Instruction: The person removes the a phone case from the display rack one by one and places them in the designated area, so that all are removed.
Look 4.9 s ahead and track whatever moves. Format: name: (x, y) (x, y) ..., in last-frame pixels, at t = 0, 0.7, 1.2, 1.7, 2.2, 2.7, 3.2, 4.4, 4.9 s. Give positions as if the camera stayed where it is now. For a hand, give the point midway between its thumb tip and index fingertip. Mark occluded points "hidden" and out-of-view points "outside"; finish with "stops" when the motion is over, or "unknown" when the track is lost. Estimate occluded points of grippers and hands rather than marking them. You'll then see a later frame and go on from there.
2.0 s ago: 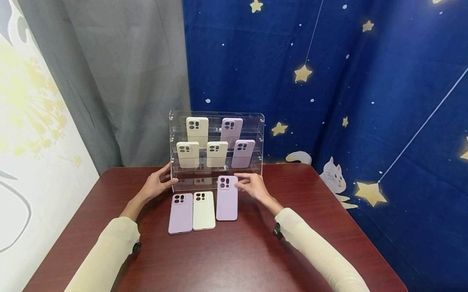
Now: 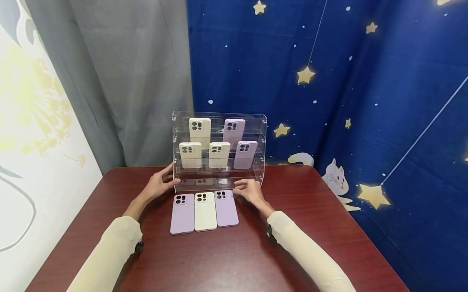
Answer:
purple phone case: (245, 155) (245, 155) (245, 155) (245, 155) (245, 155) (245, 154) (245, 155) (246, 148) (247, 144)
right hand: (230, 188) (237, 176) (244, 169) (250, 159) (253, 151) (251, 148) (251, 147) (252, 141) (252, 137)

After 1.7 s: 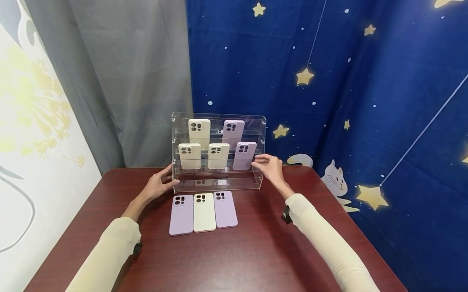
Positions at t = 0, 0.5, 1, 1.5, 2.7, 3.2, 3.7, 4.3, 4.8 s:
purple phone case: (244, 156) (244, 156) (244, 155) (244, 155) (245, 149) (245, 145) (245, 146) (246, 155) (246, 165)
right hand: (250, 160) (252, 152) (250, 149) (250, 148) (251, 142) (252, 138) (252, 138) (253, 143) (253, 151)

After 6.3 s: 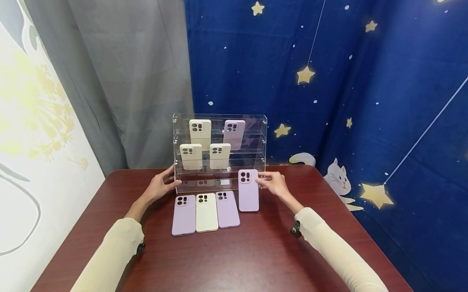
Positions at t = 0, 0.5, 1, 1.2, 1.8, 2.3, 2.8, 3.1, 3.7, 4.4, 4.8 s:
purple phone case: (249, 191) (248, 195) (248, 197) (247, 200) (247, 205) stops
right hand: (252, 177) (251, 181) (249, 184) (249, 186) (247, 192) (247, 193) (248, 186) (246, 179) (241, 166) (232, 158) (228, 154)

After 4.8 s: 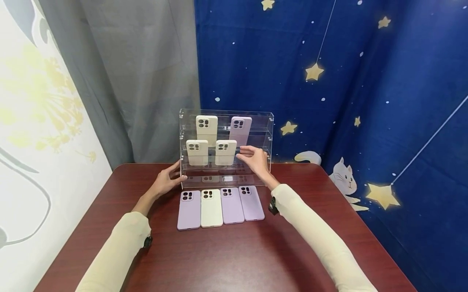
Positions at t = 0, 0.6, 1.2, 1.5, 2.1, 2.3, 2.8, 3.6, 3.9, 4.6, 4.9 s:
cream phone case: (225, 152) (225, 152) (225, 152) (227, 151) (226, 149) (227, 148) (226, 146) (220, 152) (217, 157) (210, 172) (207, 179)
right hand: (234, 151) (229, 147) (229, 147) (231, 146) (230, 144) (231, 144) (231, 143) (226, 147) (223, 151) (217, 162) (215, 165)

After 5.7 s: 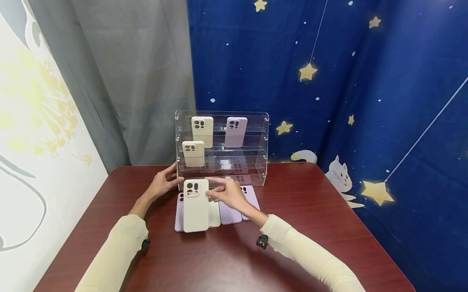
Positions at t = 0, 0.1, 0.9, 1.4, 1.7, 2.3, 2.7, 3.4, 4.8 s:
cream phone case: (196, 205) (195, 208) (188, 226) (188, 240) (186, 247) (185, 253) (186, 253) (186, 257) (186, 260)
right hand: (201, 186) (200, 189) (193, 207) (192, 219) (191, 227) (189, 232) (190, 233) (191, 236) (194, 200)

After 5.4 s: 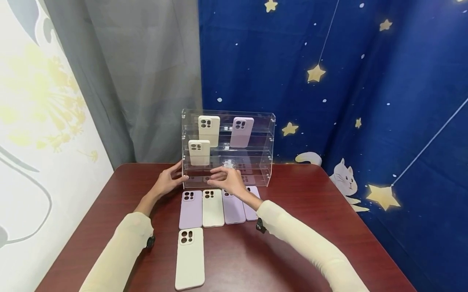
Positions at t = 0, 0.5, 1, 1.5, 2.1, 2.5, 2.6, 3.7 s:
cream phone case: (200, 152) (200, 152) (200, 152) (200, 153) (200, 153) (201, 150) (200, 150) (205, 143)
right hand: (204, 177) (207, 163) (206, 152) (204, 147) (203, 145) (204, 143) (204, 143) (210, 137)

